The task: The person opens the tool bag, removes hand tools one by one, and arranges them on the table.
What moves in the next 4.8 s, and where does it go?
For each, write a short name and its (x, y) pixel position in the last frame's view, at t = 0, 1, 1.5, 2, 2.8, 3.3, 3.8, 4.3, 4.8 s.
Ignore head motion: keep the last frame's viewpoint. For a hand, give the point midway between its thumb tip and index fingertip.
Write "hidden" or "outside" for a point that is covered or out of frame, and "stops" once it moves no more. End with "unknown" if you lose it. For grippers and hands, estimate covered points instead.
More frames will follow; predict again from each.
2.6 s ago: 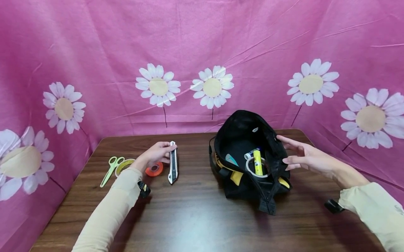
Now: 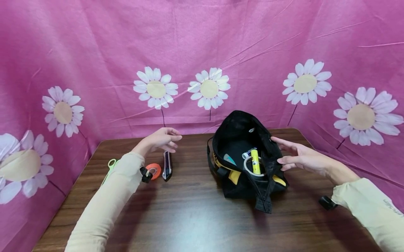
left hand: (184, 137) (230, 113) (261, 96) (263, 109) (246, 144) (243, 147) (242, 150) (244, 154) (242, 159)

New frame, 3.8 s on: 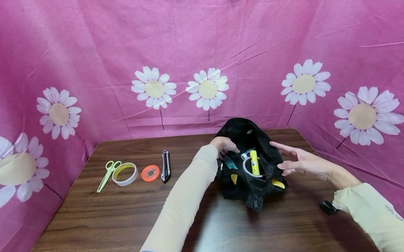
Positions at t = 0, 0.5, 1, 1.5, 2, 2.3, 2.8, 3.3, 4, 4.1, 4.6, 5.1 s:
teal utility knife: (231, 164) (231, 164) (234, 165) (235, 165) (236, 165) (236, 166) (237, 166) (238, 166) (244, 158) (246, 156) (241, 142) (224, 136)
left hand: (242, 151) (243, 154) (242, 159) (242, 159) (243, 159) (246, 160) (244, 161) (247, 162) (254, 148) (255, 143) (252, 122) (235, 117)
right hand: (281, 155) (281, 155) (280, 154) (281, 154) (282, 155) (281, 154) (280, 155) (281, 154) (283, 150) (284, 147) (286, 145) (284, 148)

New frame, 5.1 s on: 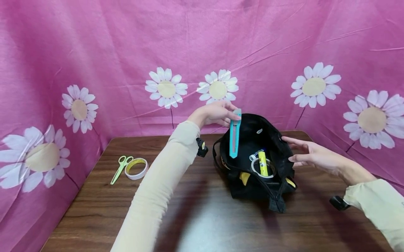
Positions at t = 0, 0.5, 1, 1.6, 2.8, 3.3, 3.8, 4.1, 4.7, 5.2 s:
teal utility knife: (235, 134) (201, 143) (189, 156) (186, 159) (187, 162) stops
left hand: (245, 116) (209, 127) (195, 141) (190, 146) (192, 149) (193, 150) (192, 150) (190, 148) (206, 129) (235, 111)

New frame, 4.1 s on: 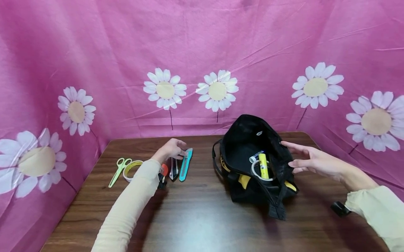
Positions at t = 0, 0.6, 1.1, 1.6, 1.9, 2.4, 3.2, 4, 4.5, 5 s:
left hand: (189, 150) (205, 131) (235, 112) (265, 109) (275, 113) (279, 128) (272, 147) (273, 155) stops

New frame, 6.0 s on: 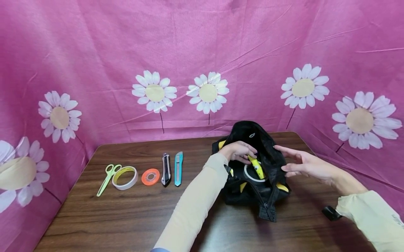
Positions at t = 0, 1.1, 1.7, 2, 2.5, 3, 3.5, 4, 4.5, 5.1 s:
yellow glue stick: (256, 167) (257, 147) (236, 135) (212, 136) (164, 141) (117, 156) (98, 178) (99, 182) (95, 186) (98, 185)
left hand: (262, 156) (263, 133) (242, 115) (220, 115) (170, 123) (121, 138) (105, 162) (106, 167) (103, 170) (101, 171)

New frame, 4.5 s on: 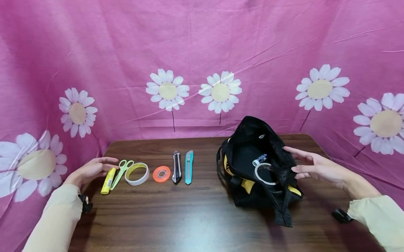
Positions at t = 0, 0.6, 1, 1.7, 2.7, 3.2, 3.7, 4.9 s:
left hand: (116, 166) (114, 167) (114, 166) (126, 152) (206, 130) (251, 116) (280, 109) (274, 151)
right hand: (295, 158) (296, 158) (296, 158) (297, 157) (296, 158) (296, 157) (297, 156) (307, 157)

